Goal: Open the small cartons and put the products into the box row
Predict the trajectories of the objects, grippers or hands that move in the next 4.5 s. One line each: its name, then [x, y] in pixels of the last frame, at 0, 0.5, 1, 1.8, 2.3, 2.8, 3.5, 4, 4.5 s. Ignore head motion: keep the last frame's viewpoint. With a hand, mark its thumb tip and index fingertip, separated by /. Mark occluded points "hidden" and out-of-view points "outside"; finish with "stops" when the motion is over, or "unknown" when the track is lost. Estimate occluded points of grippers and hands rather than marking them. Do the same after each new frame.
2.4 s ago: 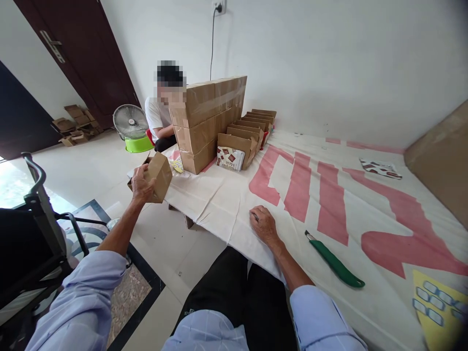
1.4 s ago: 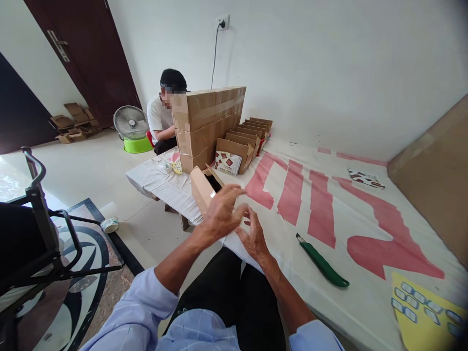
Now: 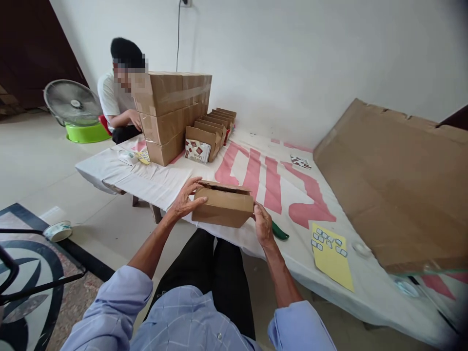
small brown cardboard carton: [223, 205] [235, 207] [225, 208] [207, 200] [221, 210] [227, 211] [226, 217] [226, 214] [225, 213]
green utility knife: [278, 231] [278, 231] [278, 231] [278, 231] [266, 219] [271, 223] [275, 206] [268, 220] hidden
left hand: [206, 198]/[205, 190] [218, 218]/[223, 187] [210, 217]/[209, 192] [190, 208]/[188, 185] [206, 205]/[205, 195] [212, 211]/[211, 200] [210, 218]/[207, 201] [214, 218]/[211, 193] [207, 228]/[211, 192]
right hand: [255, 203]/[247, 199] [268, 209]/[263, 205] [258, 208]/[252, 201] [255, 212]/[246, 205] [271, 226]/[272, 221] [270, 226]/[272, 223] [281, 211]/[277, 208] [272, 213]/[270, 215] [246, 225]/[243, 225]

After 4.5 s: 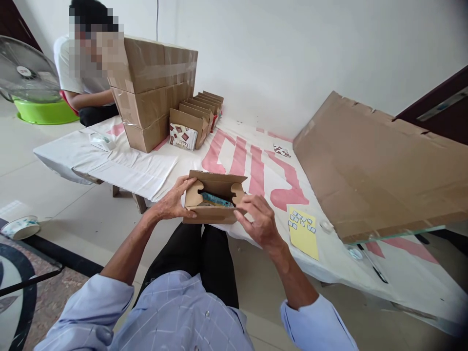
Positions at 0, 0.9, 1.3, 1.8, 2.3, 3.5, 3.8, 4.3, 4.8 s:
small brown cardboard carton: [214, 199] [214, 201] [215, 201] [216, 198] [219, 205] [225, 204] [225, 204] [220, 204] [233, 184]
blue snack packet: [216, 200] [216, 200] [216, 200] [216, 200] [215, 200] [215, 199] [213, 201] [226, 186] [253, 188]
left hand: [196, 214]/[199, 178] [195, 213]/[199, 180] [195, 213]/[201, 181] [194, 209]/[198, 173] [190, 210]/[205, 195] [202, 210]/[201, 193] [201, 210]/[200, 191] [201, 204]/[194, 180] unknown
right hand: [234, 209]/[232, 210] [223, 203]/[228, 201] [235, 197]/[238, 195] [228, 192]/[229, 182] [218, 208]/[216, 198] [214, 205]/[220, 208] [219, 200]/[224, 209] [237, 178]/[240, 189] [266, 182]/[267, 197]

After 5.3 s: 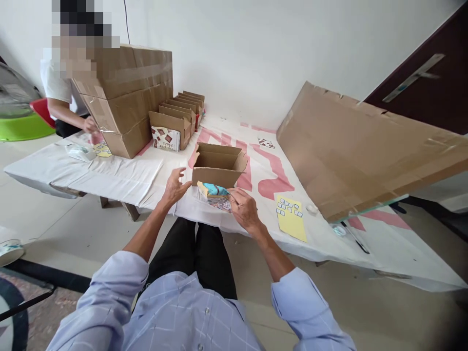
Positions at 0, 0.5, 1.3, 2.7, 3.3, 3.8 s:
blue snack packet: [215, 195] [209, 206] [209, 210] [171, 175] [167, 124] [166, 139]
left hand: [191, 182]/[187, 167] [198, 204]/[196, 196] [196, 212]/[189, 194] [157, 173]/[158, 173] [148, 120]/[147, 127] [154, 138]/[150, 141]
right hand: [227, 196]/[220, 196] [221, 213]/[217, 207] [221, 211]/[228, 199] [187, 171]/[191, 160] [187, 118]/[190, 108] [183, 135]/[184, 126]

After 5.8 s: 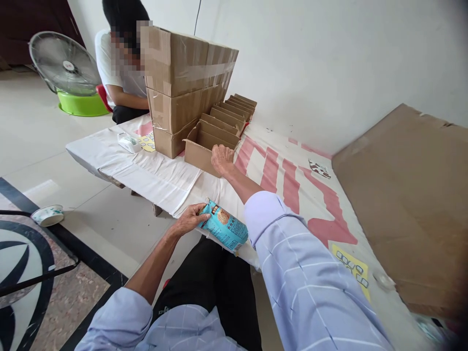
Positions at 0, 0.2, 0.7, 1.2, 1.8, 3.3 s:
small brown cardboard carton: [204, 151] [208, 151] [219, 148] stops
blue snack packet: [223, 226] [225, 226] [212, 197] [199, 171] [201, 170] [200, 163]
left hand: [213, 217]/[207, 217] [213, 215]/[209, 215] [202, 191]/[198, 188] [194, 172]/[186, 161] [201, 177]/[196, 171] [205, 174]/[195, 159]
right hand: [212, 154]/[211, 151] [217, 160]/[217, 152] [237, 200]/[233, 200] [223, 198]/[224, 189] [211, 182]/[216, 170] [208, 177]/[211, 169]

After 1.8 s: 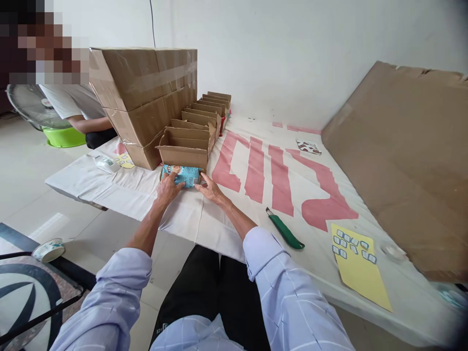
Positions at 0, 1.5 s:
left hand: [184, 182]/[178, 177] [188, 178]/[174, 166]

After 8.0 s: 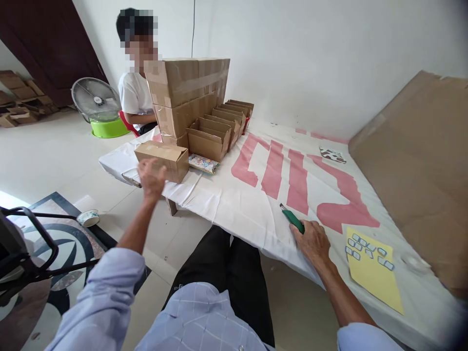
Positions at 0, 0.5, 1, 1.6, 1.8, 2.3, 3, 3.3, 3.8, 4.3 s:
green utility knife: [293, 219] [293, 220] [292, 220] [288, 205] [285, 206] [261, 209] [255, 208] [254, 207] [252, 204] [250, 202]
small taped cardboard carton: [165, 161] [183, 170] [244, 208] [243, 210] [242, 212] [243, 217] stops
left hand: [166, 164]/[158, 161] [172, 160]/[162, 155] [223, 198]/[218, 188] [224, 202]/[214, 198] [222, 204]/[213, 200] [222, 211]/[215, 203] stops
right hand: [294, 224]/[298, 222] [293, 225]/[297, 225] [293, 227]/[295, 225] [286, 213]/[281, 211] [284, 216]/[280, 212] [269, 211]/[262, 212] [259, 207]/[254, 209] [259, 206]/[253, 209] [256, 204]/[253, 208] [255, 200]/[252, 206]

